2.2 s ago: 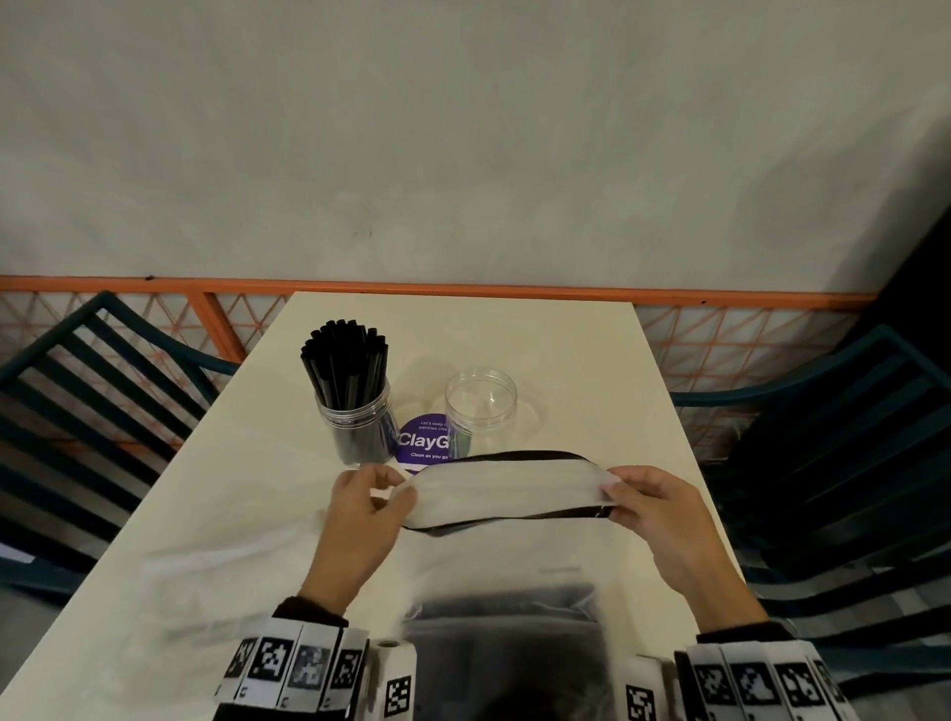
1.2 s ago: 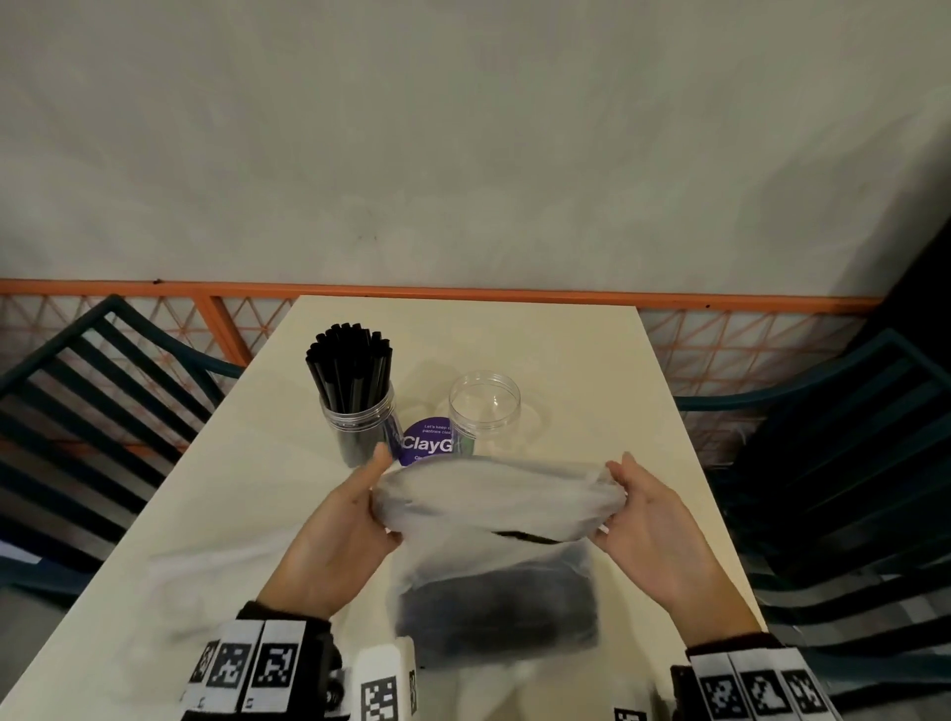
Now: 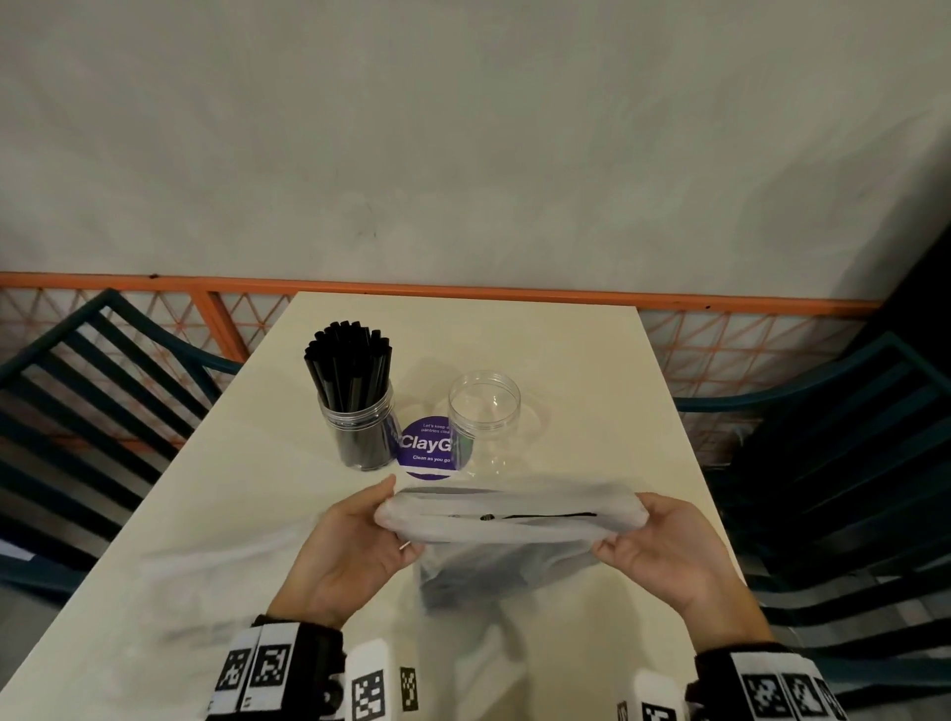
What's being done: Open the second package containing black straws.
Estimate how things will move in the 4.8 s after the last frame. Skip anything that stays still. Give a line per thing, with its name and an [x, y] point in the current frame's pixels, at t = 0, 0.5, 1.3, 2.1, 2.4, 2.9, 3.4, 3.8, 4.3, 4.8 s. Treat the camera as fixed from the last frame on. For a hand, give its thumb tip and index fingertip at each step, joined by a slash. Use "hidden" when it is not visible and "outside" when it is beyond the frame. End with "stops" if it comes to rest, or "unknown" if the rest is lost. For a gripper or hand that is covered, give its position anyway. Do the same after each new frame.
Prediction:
translucent plastic bag with black strip: [508, 535] [502, 530] [505, 549] [506, 539] [507, 542] [509, 548] [500, 563] [500, 559] [506, 561] [507, 554]
bundle of thin black straws: [502, 571] [499, 567] [498, 591] [505, 581] [499, 551] [507, 575] [500, 563] [500, 558] [503, 584] [507, 569]
left hand: [412, 478]/[416, 482] [387, 492]/[380, 479] [415, 513]/[417, 510] [415, 523]/[399, 522] [432, 514]/[430, 516] [440, 540]/[416, 509] [428, 525]/[431, 526] [397, 537]/[403, 533] [436, 549]/[417, 510] [402, 557]/[428, 561]
right hand: [629, 517]/[600, 484] [608, 481]/[599, 474] [602, 531]/[602, 506] [596, 505]/[600, 499] [574, 513]/[581, 504] [599, 505]/[607, 512] [568, 534]/[562, 526] [612, 549]/[621, 540] [599, 539]/[613, 512] [608, 551]/[575, 550]

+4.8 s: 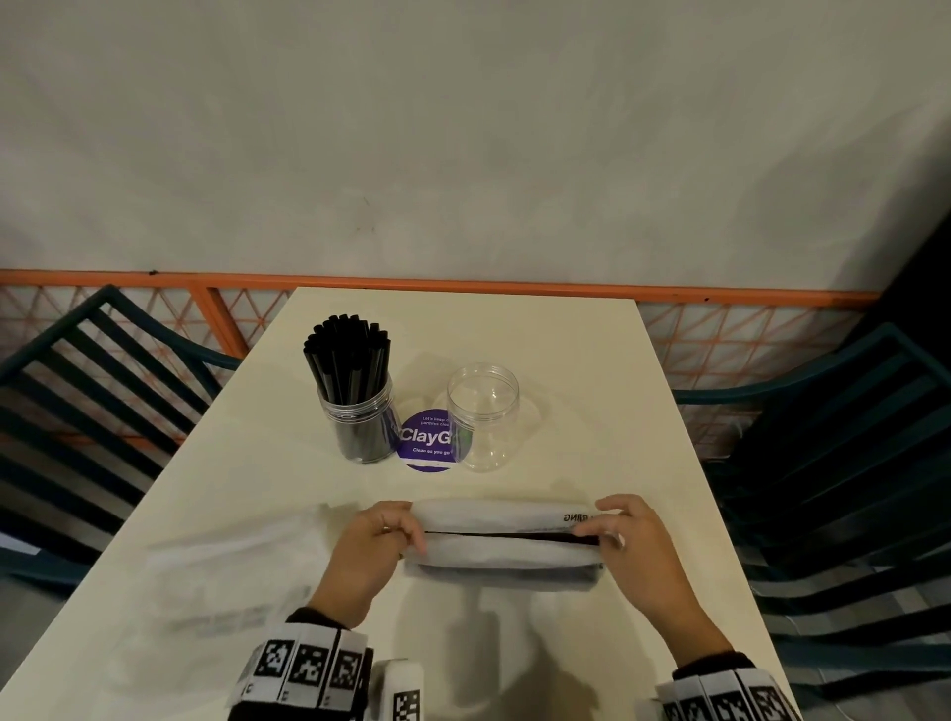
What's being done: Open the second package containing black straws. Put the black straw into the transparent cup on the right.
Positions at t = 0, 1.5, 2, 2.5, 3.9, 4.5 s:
translucent plastic bag with black strip: [505, 543] [508, 527] [494, 528] [502, 526] [466, 529] [458, 538]
bundle of thin black straws: [505, 557] hidden [516, 527] [519, 520] [517, 502] [493, 499]
left hand: [402, 546]/[427, 550] [425, 515]/[435, 471] [424, 504]/[419, 507] [441, 491]/[448, 504] [459, 488]/[451, 485] [431, 457]/[447, 461]

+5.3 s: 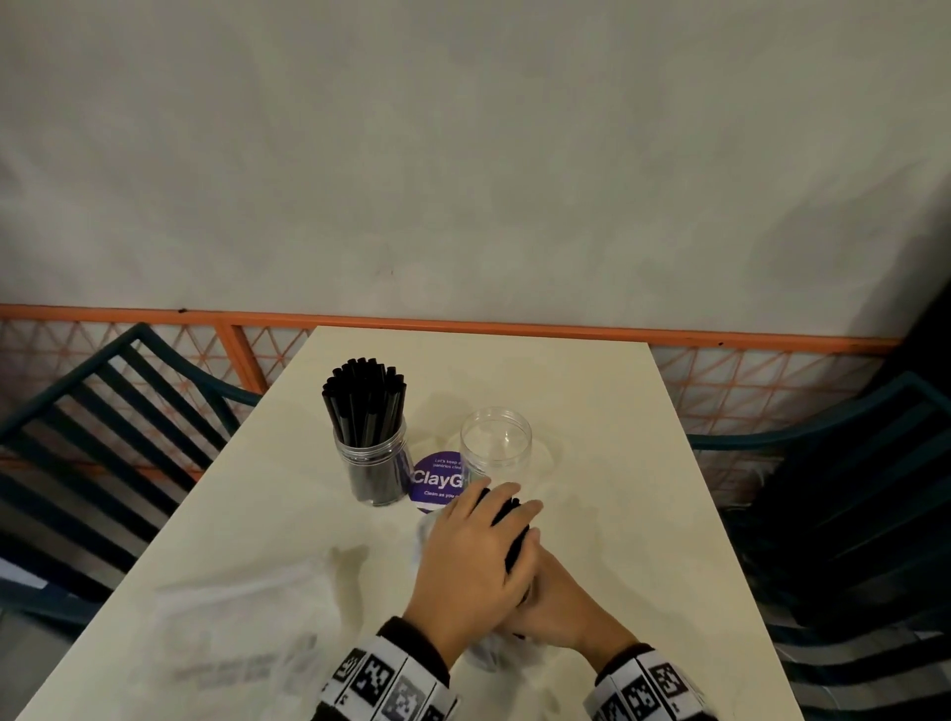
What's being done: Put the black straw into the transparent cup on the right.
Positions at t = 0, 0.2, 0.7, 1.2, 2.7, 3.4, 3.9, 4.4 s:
translucent plastic bag with black strip: [490, 648] [489, 635] [467, 632] [498, 607] [521, 573] [514, 584] [511, 594] [522, 595]
bundle of thin black straws: [513, 543] [493, 548] [480, 563] [468, 543] [501, 492] [512, 511] [501, 527] [514, 512]
left hand: [545, 535]/[551, 506] [510, 582]/[472, 454] [461, 585]/[434, 501] [447, 544]/[413, 516] [525, 583]/[510, 554] [517, 581]/[512, 583] [513, 491]/[499, 458] [522, 495]/[512, 475]
right hand: [469, 598]/[469, 529] [469, 603]/[476, 526] [514, 683]/[490, 549] [542, 574]/[522, 538] [542, 546]/[543, 538] [526, 592]/[532, 566] [507, 605]/[518, 558] [515, 602]/[512, 566]

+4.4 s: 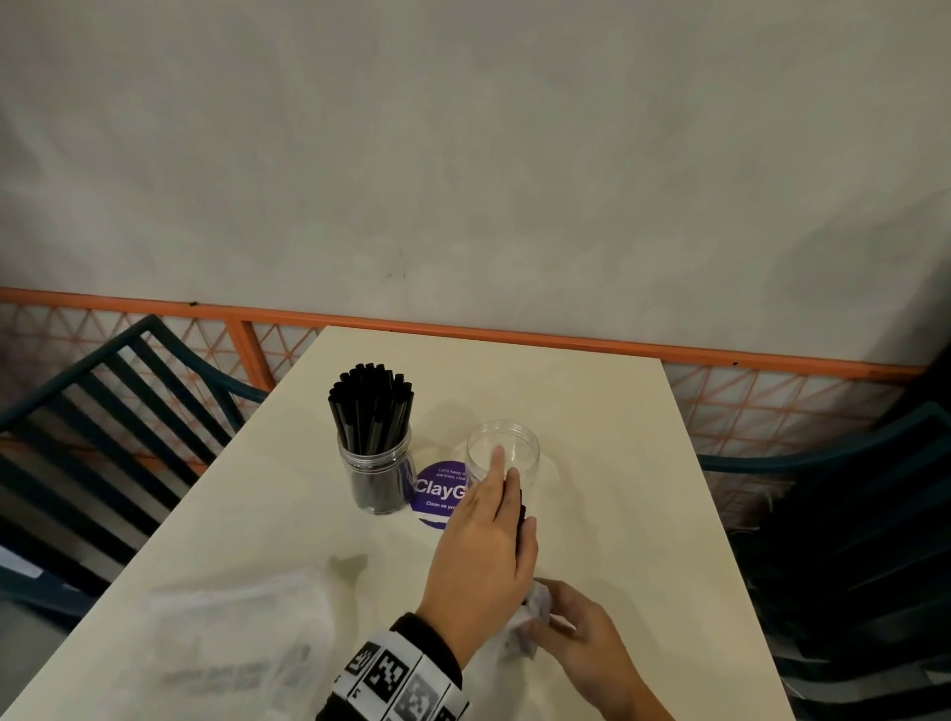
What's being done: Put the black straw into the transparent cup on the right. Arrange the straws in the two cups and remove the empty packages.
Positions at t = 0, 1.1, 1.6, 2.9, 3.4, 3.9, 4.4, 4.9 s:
translucent plastic bag with black strip: [523, 620] [587, 355] [529, 350] [527, 300] [447, 495] [303, 560] [218, 552] [92, 589]
bundle of thin black straws: [520, 535] [542, 411] [511, 418] [507, 436] stops
left hand: [529, 518]/[519, 495] [545, 450]/[495, 409] [528, 451]/[491, 414] [472, 322]/[460, 327] [407, 525]/[390, 522] [255, 557]/[255, 561] [129, 596]/[104, 599] outside/[98, 568]
right hand: [516, 627]/[514, 588] [593, 421]/[557, 388] [518, 438]/[505, 416] [578, 362]/[593, 314] [548, 494]/[563, 499] [411, 584]/[404, 532] [405, 544]/[407, 528] [288, 596]/[302, 571]

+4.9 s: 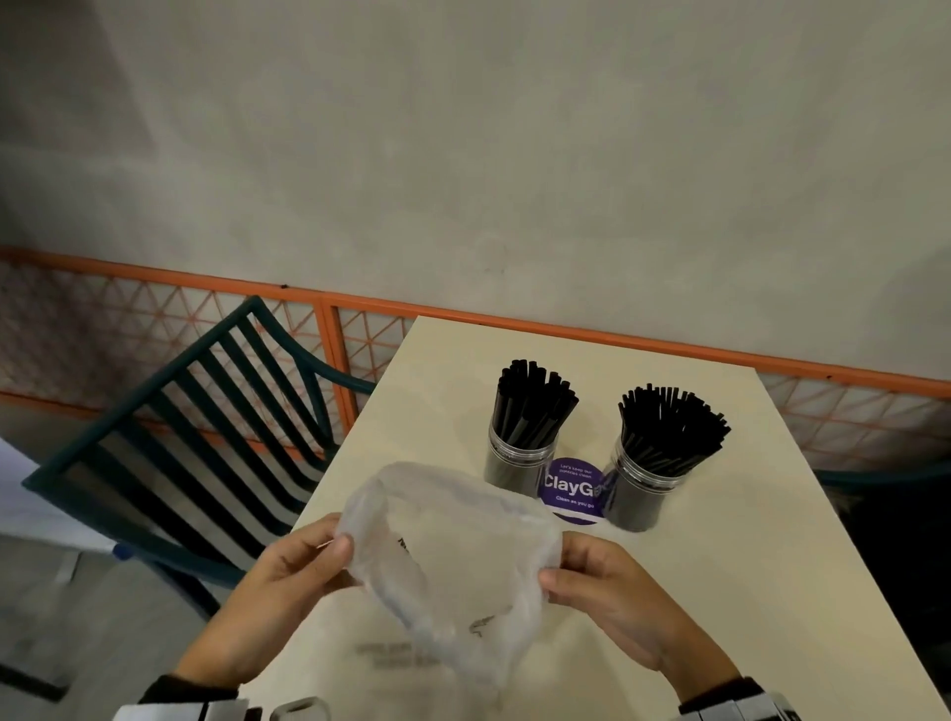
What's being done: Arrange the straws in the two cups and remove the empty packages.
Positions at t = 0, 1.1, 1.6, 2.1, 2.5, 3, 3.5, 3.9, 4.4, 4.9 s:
translucent plastic bag with black strip: [453, 568] [404, 584] [362, 587] [381, 607] [393, 587] [526, 461] stops
bundle of thin black straws: [664, 443] [664, 443] [664, 443] [664, 443] [664, 443] [664, 443] [664, 433] stops
left hand: [352, 563]/[384, 545] [308, 643]/[322, 618] [315, 697]/[332, 658] [344, 600]/[358, 587] [353, 583]/[360, 567] [633, 524]/[574, 432] [705, 473]/[633, 391] [707, 443]/[678, 390] [708, 474]/[679, 387] [710, 459]/[670, 398]
right hand: [540, 582]/[521, 559] [478, 631]/[488, 599] [366, 608]/[387, 535] [385, 658]/[397, 594] [414, 579]/[415, 571] [707, 525]/[718, 502] [672, 478]/[715, 396] [658, 441]/[679, 393] [651, 446]/[656, 406] [655, 444]/[654, 407]

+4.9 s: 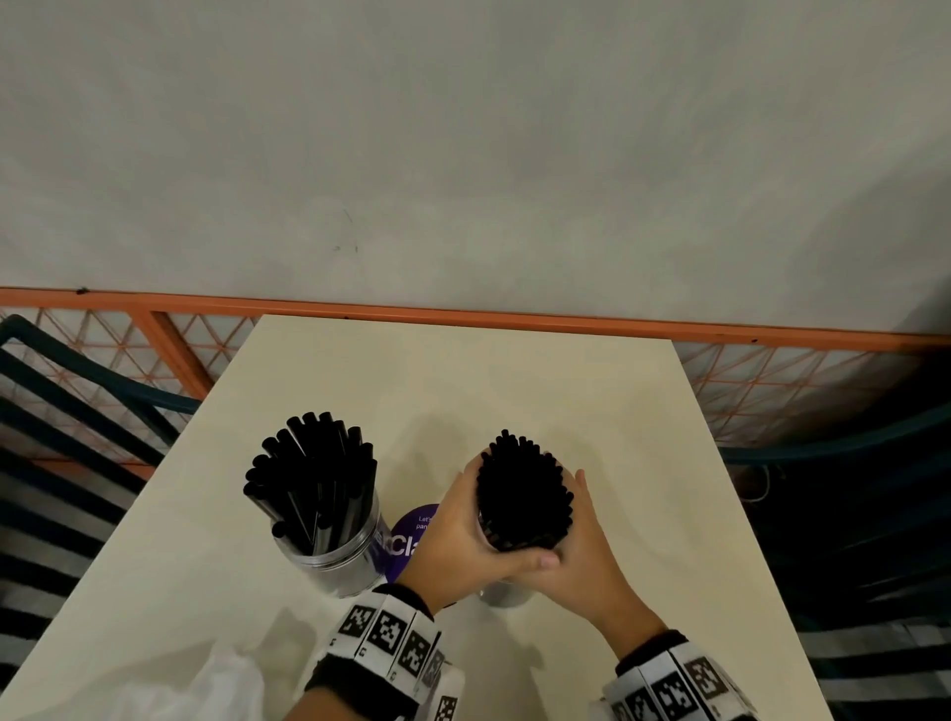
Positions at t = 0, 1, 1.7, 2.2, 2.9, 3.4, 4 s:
left hand: [561, 557]/[519, 451] [560, 574]/[504, 436] [557, 530]/[517, 449] [549, 569]/[493, 448] [319, 574]/[255, 450] [324, 556]/[292, 428] [351, 525]/[320, 441]
right hand: [485, 540]/[504, 461] [483, 564]/[534, 446] [483, 527]/[493, 464] [490, 568]/[559, 451] [294, 595]/[400, 465] [270, 539]/[346, 418] [281, 530]/[324, 440]

